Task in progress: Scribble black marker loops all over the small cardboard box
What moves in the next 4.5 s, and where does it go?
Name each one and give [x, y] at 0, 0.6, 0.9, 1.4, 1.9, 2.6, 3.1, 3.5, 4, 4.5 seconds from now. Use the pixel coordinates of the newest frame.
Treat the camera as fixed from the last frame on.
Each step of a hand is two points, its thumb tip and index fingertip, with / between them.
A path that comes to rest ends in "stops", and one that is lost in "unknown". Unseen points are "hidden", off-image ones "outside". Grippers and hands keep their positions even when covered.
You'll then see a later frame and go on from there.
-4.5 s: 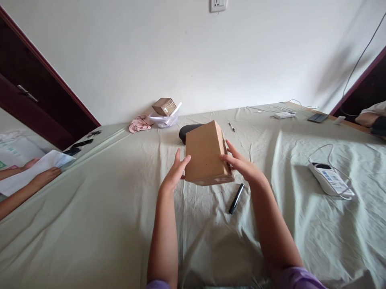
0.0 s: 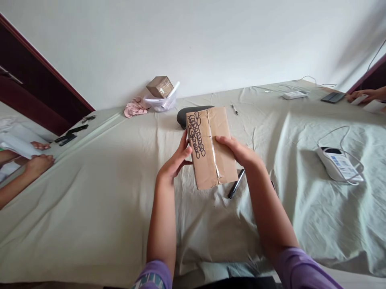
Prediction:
small cardboard box with black scribbles: [211, 147] [211, 166] stops
black marker: [237, 182] [237, 187] [243, 184] [249, 189] [267, 179] [201, 177] [200, 176] [233, 180] [266, 198] [262, 198]
black marker cap: [231, 194] [234, 191] [235, 190] [238, 183] [240, 187] stops
left hand: [193, 145]/[187, 127] [199, 165]/[194, 146] [197, 169]/[196, 151] [198, 170]/[196, 151] [195, 167]/[194, 150] [201, 168]/[195, 151] [201, 170]/[195, 151] [199, 170]/[196, 151] [196, 170]/[198, 153] [196, 169]/[198, 152]

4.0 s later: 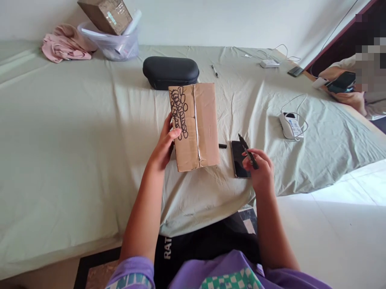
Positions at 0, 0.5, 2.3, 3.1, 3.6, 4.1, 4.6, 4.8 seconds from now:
black marker: [248, 152] [241, 154] hidden [229, 123] [225, 125] [224, 130] [229, 125] [229, 128]
left hand: [178, 128]/[178, 111] [178, 128]/[178, 110] [177, 128]/[179, 111] [180, 130]/[183, 118] [180, 129]/[182, 119] [177, 129]/[182, 120] [171, 127]/[181, 123] [168, 125]/[179, 122]
right hand: [250, 157]/[247, 153] [245, 157]/[238, 152] unknown

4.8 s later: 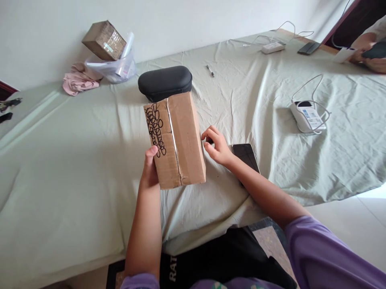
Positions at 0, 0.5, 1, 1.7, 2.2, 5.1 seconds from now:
small cardboard box with black scribbles: [176, 140] [168, 137] [168, 137] [170, 130] [185, 124] [188, 130]
left hand: [152, 142]/[168, 136] [144, 141]/[160, 133] [143, 141]/[157, 131] [179, 150]/[140, 126] [169, 156]/[166, 130] [149, 105]/[153, 107]
right hand: [204, 144]/[204, 142] [204, 146]/[206, 142] [203, 150]/[203, 145] [186, 172]/[194, 125] [207, 156]/[208, 111] [206, 109]/[191, 117]

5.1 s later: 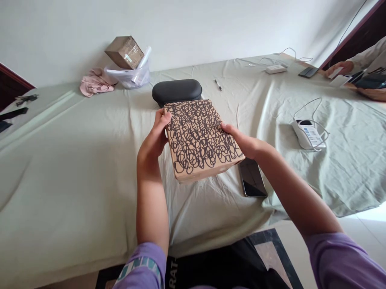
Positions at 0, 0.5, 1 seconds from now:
left hand: [171, 115]/[171, 116] [172, 119]/[162, 116] [164, 112]/[157, 104]
right hand: [221, 123]/[204, 128] [206, 125]/[196, 119] [202, 117]/[196, 121]

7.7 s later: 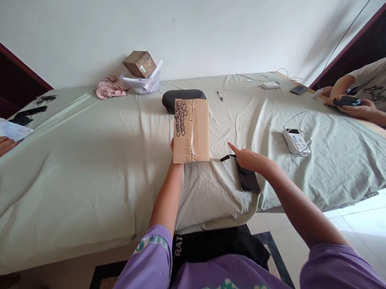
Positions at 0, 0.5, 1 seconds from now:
black marker: [237, 157] [231, 123] [213, 128]
right hand: [241, 158]/[229, 142] [223, 121]/[224, 112] [205, 130]/[215, 125]

